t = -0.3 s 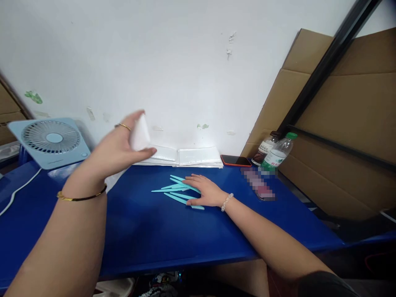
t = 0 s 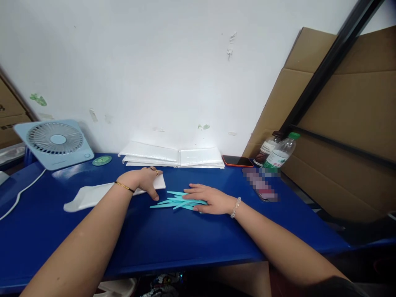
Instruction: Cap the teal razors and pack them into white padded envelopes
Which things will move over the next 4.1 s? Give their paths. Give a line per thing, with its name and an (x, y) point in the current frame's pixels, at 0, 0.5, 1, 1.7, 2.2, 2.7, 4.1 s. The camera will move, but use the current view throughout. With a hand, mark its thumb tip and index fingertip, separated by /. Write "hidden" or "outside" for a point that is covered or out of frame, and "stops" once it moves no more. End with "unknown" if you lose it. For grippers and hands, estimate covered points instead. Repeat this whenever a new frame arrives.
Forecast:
bunch of teal razors: (178, 201) (190, 202) stops
left hand: (158, 196)/(164, 170) (184, 193)/(182, 194) (183, 180)/(180, 181) (187, 191)/(186, 192) (189, 182)/(188, 177) (194, 185)/(192, 188) (185, 186)/(183, 188)
right hand: (195, 209)/(183, 196) (206, 183)/(205, 185) (210, 178)/(211, 180) (195, 192)/(197, 190) (212, 182)/(213, 181) (205, 188)/(208, 187) (207, 189)/(209, 190)

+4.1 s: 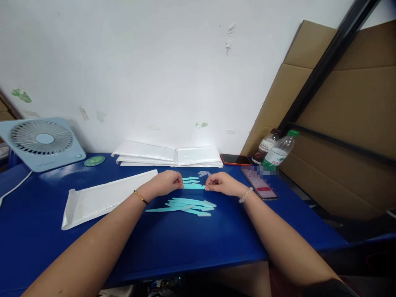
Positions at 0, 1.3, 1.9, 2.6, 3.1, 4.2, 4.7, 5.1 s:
left hand: (182, 186)/(181, 189) (185, 194)/(182, 197) (184, 182)/(180, 185) (189, 193)/(189, 195) (179, 195)/(177, 188) (185, 187)/(185, 182) (189, 201)/(186, 202) (184, 187)/(184, 182)
right hand: (206, 189)/(208, 190) (209, 200)/(209, 198) (207, 183)/(210, 185) (205, 194)/(208, 192) (211, 177)/(211, 177) (207, 196)/(208, 191) (204, 202)/(205, 200) (210, 180)/(213, 181)

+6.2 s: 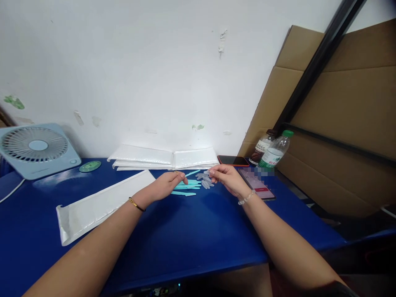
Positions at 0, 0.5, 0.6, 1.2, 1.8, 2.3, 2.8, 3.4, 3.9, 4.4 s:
teal razor: (182, 193) (182, 193) (182, 193) (184, 194) (188, 185) (190, 186) (185, 202) stops
teal razor: (189, 174) (190, 177) (190, 177) (186, 210) stops
clear plastic razor cap: (210, 172) (203, 174) (202, 175) (203, 208) stops
left hand: (186, 175)/(186, 185) (184, 177)/(184, 186) (185, 178)/(185, 187) (182, 195)/(182, 194) (184, 186)/(182, 188) (187, 188)/(184, 190) (181, 189)/(181, 187) (182, 184)/(179, 185) (188, 194)/(184, 194) (182, 190)/(180, 192)
right hand: (211, 172)/(209, 172) (207, 175)/(205, 173) (205, 177)/(203, 175) (207, 185)/(208, 184) (205, 179)/(203, 178) (200, 179)/(201, 184) (206, 187)/(202, 186) (206, 176)/(206, 175) (199, 186)/(199, 184) (212, 182)/(210, 183)

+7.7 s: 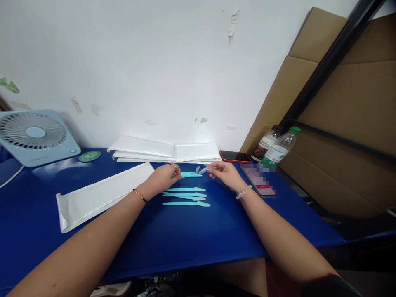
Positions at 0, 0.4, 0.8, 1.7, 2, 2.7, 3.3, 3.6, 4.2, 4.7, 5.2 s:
left hand: (180, 177)/(178, 179) (181, 177)/(178, 179) (187, 172)/(183, 174) (188, 176)/(183, 181) (186, 174)/(184, 177) (191, 181)/(190, 184) (180, 177)/(180, 177) (180, 178)/(179, 179) (182, 176)/(179, 177) (184, 176)/(181, 177) (182, 180)/(180, 177)

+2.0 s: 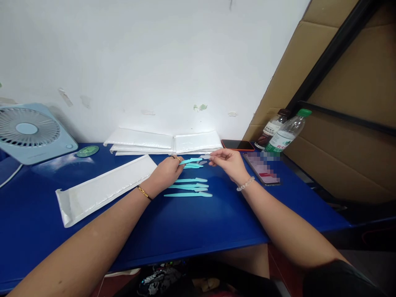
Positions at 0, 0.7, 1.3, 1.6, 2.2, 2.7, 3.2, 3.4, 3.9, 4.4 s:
left hand: (185, 165)/(184, 168) (191, 172)/(190, 175) (180, 169)/(180, 168) (180, 169)/(179, 170) (182, 167)/(179, 168) (184, 167)/(181, 168) (182, 171)/(181, 168) (179, 170)/(177, 172) (181, 167)/(178, 169) (179, 167)/(177, 167)
right hand: (210, 158)/(211, 156) (206, 167)/(204, 166) (214, 160)/(213, 162) (213, 159)/(211, 160) (208, 162)/(208, 161) (207, 163)/(206, 162) (207, 164)/(204, 161) (207, 163)/(206, 165) (206, 164)/(205, 166) (204, 161)/(198, 158)

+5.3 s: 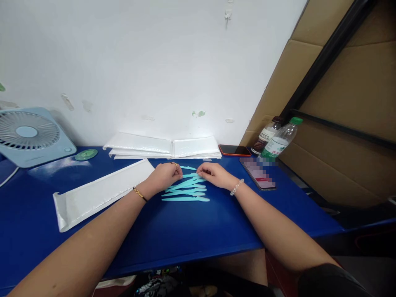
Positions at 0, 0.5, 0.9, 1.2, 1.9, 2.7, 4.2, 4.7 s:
bunch of teal razors: (186, 188) (186, 188) (186, 188) (186, 188) (187, 184) (188, 183) (198, 167) (208, 174)
left hand: (182, 175)/(180, 177) (175, 169)/(173, 171) (176, 169)/(174, 171) (177, 170)/(176, 172) (187, 207)/(192, 167) (186, 197)/(189, 172) (202, 186)/(202, 183) unknown
right hand: (201, 172)/(199, 174) (208, 164)/(206, 165) (204, 166)/(202, 169) (202, 168)/(200, 171) (237, 156)/(227, 147) (232, 153)/(226, 140) (183, 167)/(184, 173) (190, 191)/(188, 189)

